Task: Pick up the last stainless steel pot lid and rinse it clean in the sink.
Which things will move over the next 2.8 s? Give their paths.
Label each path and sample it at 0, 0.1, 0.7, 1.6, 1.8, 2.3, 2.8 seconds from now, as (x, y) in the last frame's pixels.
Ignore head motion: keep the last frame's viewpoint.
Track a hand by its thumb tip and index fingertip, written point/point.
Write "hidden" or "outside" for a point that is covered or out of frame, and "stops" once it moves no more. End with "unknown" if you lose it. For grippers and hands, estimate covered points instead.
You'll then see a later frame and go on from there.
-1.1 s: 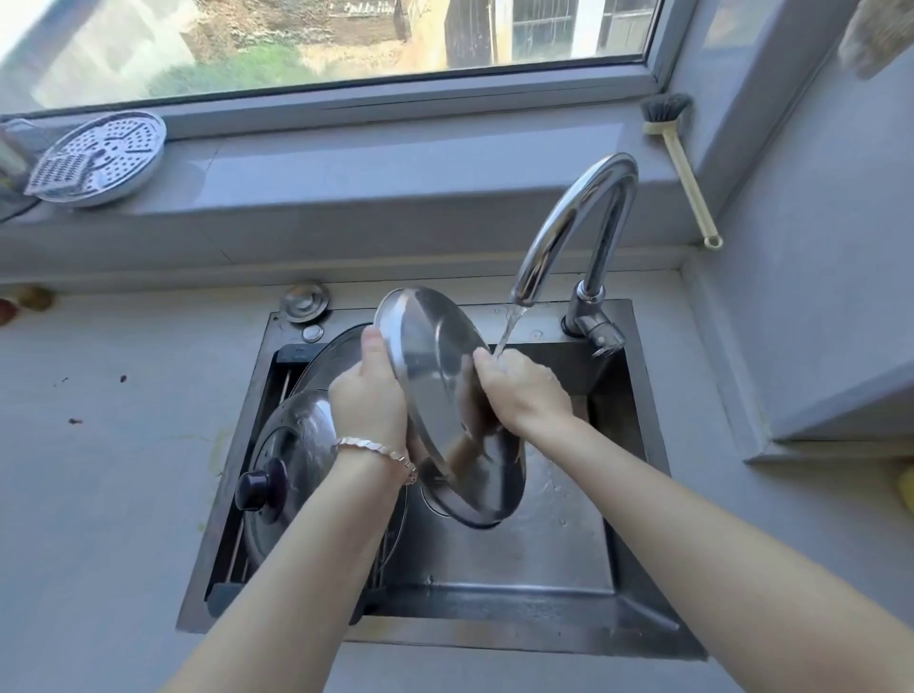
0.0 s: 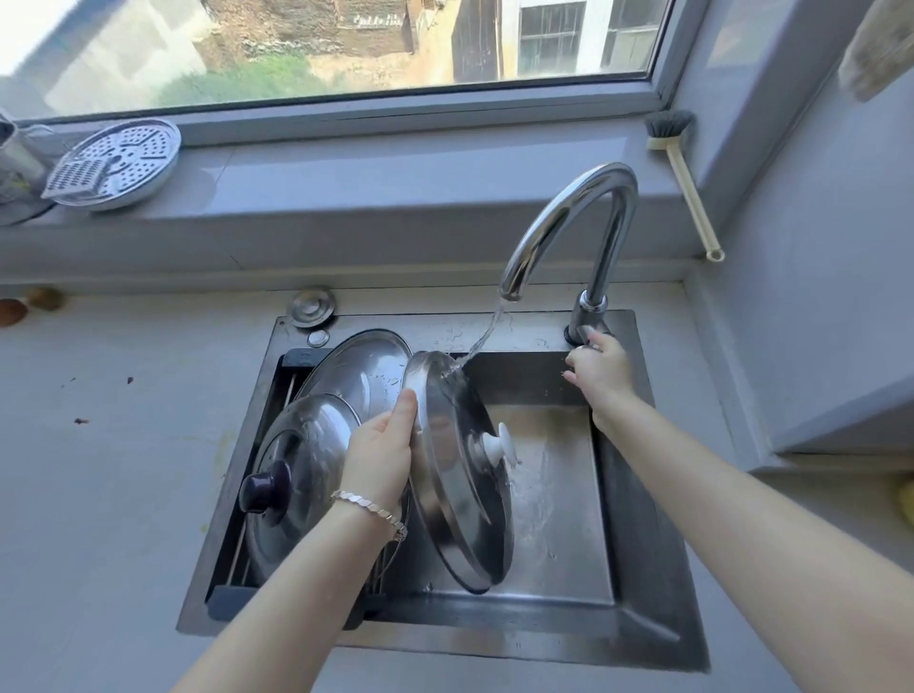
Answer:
stainless steel pot lid with white knob: (460, 469) (465, 476) (574, 488) (496, 531) (393, 479) (277, 429) (272, 445)
left hand: (409, 387)/(401, 441) (411, 391)/(404, 444) (477, 450)/(480, 474) (329, 486)/(338, 485) (229, 475)/(234, 473) (173, 468)/(175, 469) (185, 465)/(186, 467)
right hand: (571, 356)/(585, 329) (541, 373)/(562, 356) (603, 460)/(595, 482) (483, 442)/(486, 458) (359, 436)/(354, 393) (254, 400)/(269, 380) (259, 410)/(268, 398)

